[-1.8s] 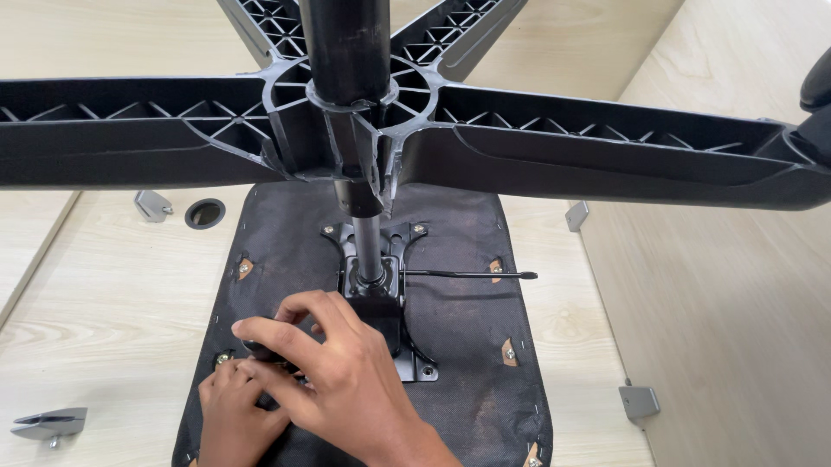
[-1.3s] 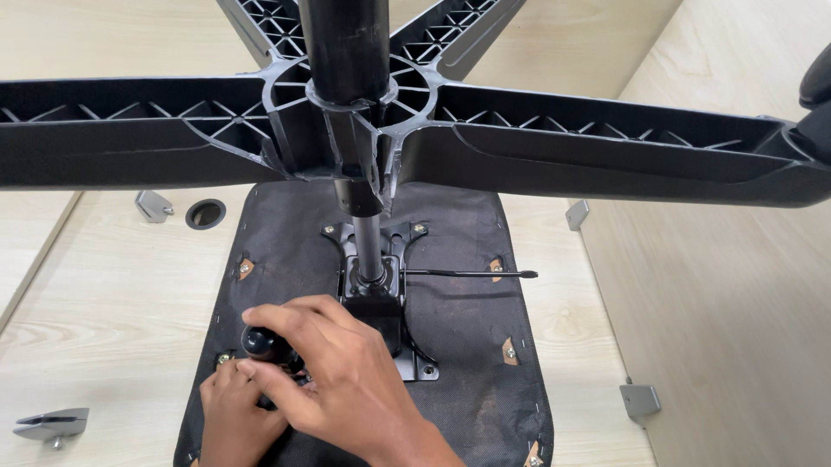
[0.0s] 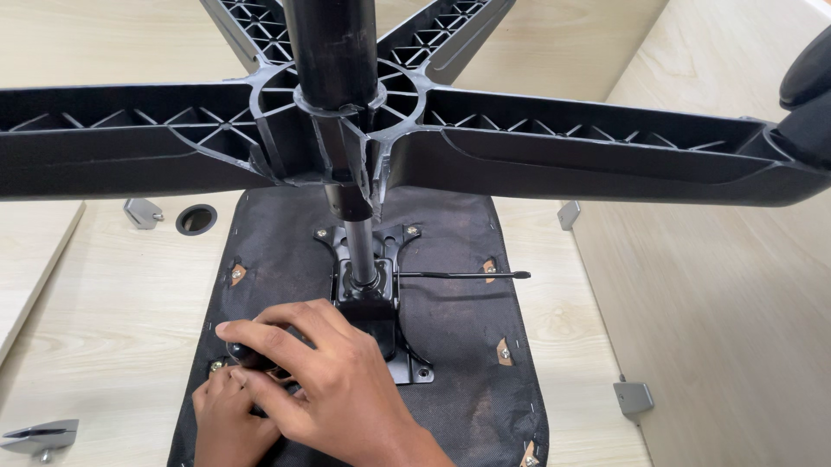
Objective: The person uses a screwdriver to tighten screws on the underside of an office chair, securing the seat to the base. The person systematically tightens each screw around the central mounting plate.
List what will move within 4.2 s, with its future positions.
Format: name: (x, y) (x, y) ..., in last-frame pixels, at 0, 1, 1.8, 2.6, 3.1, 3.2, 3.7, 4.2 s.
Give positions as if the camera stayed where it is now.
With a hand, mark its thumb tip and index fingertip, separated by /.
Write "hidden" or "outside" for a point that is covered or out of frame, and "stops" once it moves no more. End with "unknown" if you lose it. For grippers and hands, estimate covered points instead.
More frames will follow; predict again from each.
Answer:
black-handled screwdriver: (247, 352) (230, 355) (227, 359) (231, 351) (234, 352) stops
left hand: (294, 395)/(279, 372) (286, 381)/(280, 351) (282, 370)/(263, 336) (283, 381)/(269, 345) (283, 373)/(264, 337) (281, 377)/(263, 338) (292, 377)/(277, 343) (286, 379)/(274, 356)
right hand: (245, 374)/(226, 331) (225, 382)/(209, 344) (212, 390)/(200, 352) (249, 380)/(206, 346) (223, 385)/(205, 356) (240, 382)/(207, 355) (219, 390)/(208, 345) (228, 393)/(210, 350)

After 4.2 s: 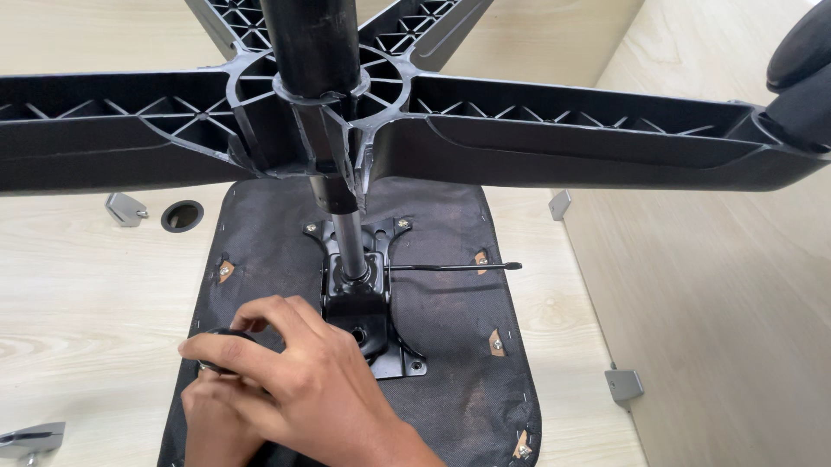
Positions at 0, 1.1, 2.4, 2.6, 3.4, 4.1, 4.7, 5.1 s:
black-handled screwdriver: (223, 352) (214, 356) (229, 351) (225, 355) (223, 363) (234, 342) (230, 341) (237, 342)
left hand: (277, 375)/(264, 352) (277, 379)/(271, 354) (285, 382)/(269, 372) (278, 373)/(268, 355) (269, 371)/(247, 343) (281, 390)/(261, 359) (274, 379)/(260, 362) (282, 398)/(273, 370)
right hand: (211, 391)/(191, 347) (206, 393)/(187, 344) (225, 378)/(211, 336) (227, 383)/(210, 341) (215, 401)/(189, 359) (248, 386)/(204, 354) (218, 391)/(197, 352) (231, 391)/(210, 347)

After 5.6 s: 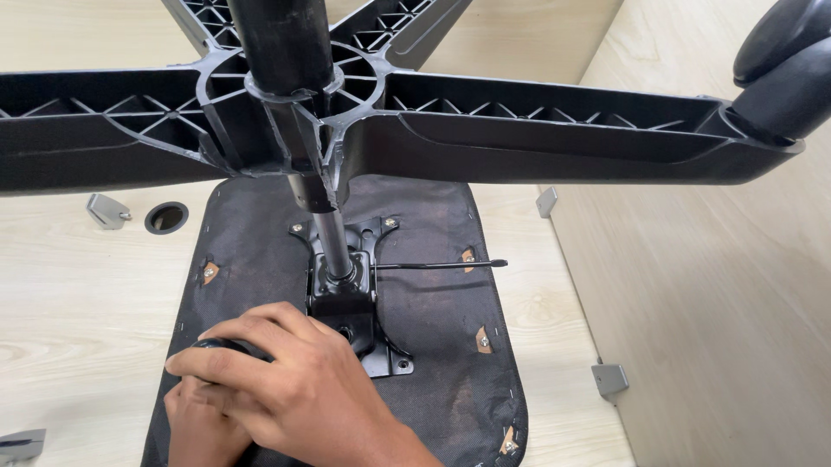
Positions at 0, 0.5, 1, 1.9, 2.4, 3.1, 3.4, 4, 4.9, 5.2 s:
black-handled screwdriver: (226, 350) (236, 353) (286, 331) (376, 278) (361, 272) (439, 244) (423, 225) (426, 218) (444, 217) (439, 214)
silver screw: hidden hidden (278, 375) (311, 404) stops
left hand: (266, 378)/(246, 347) (274, 395)/(257, 370) (280, 390)/(274, 368) (309, 403)/(300, 367) (334, 343)/(347, 345) (340, 331)/(298, 276) stops
right hand: (198, 396)/(179, 368) (241, 375)/(209, 334) (264, 335)/(264, 306) (348, 256)/(351, 247) (338, 259)/(349, 259) (412, 232)/(423, 227) (396, 217)/(409, 216) (403, 214)/(413, 219) (429, 204)/(448, 207) (423, 203)/(441, 203)

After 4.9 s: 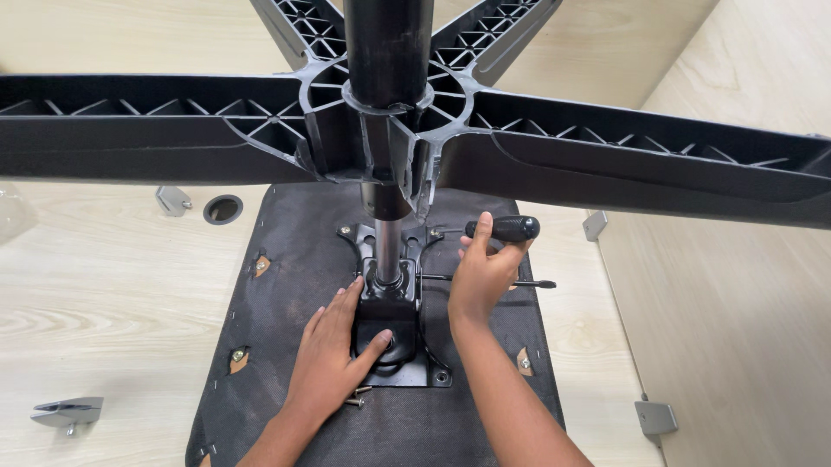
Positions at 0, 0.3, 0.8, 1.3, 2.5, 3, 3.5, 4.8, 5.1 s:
black-handled screwdriver: (499, 230) (494, 226) (446, 202) (456, 201) (453, 199) (451, 201) (455, 202) stops
right hand: (486, 216)/(502, 220) (480, 215)/(495, 216) (435, 213)/(464, 176) (437, 200)/(461, 184) (448, 176)/(449, 177) (453, 179)/(450, 192) (448, 191)/(456, 178) (444, 201)/(459, 186) (453, 207)/(470, 182)

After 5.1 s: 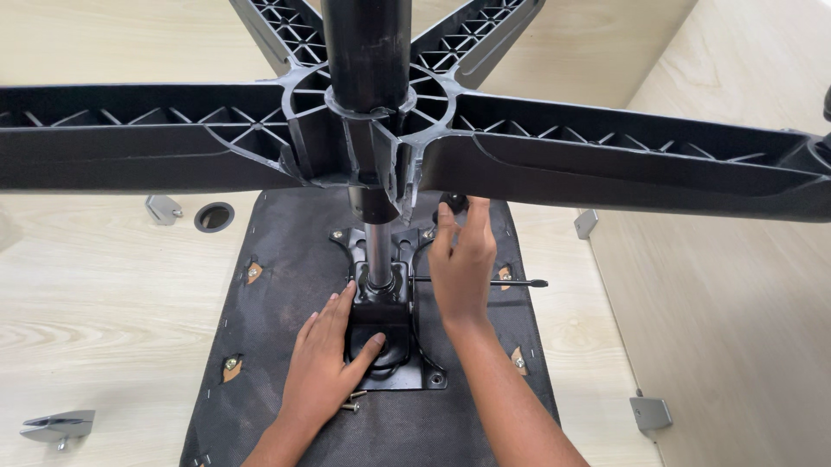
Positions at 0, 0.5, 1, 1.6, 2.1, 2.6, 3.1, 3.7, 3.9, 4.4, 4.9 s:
right hand: (444, 209)/(460, 183) (441, 199)/(458, 184) (450, 199)/(455, 182) (451, 199)/(466, 186) (448, 191)/(457, 183) (446, 196)/(459, 190) (447, 195)/(460, 186) (435, 197)/(454, 197) (442, 193)/(461, 190) stops

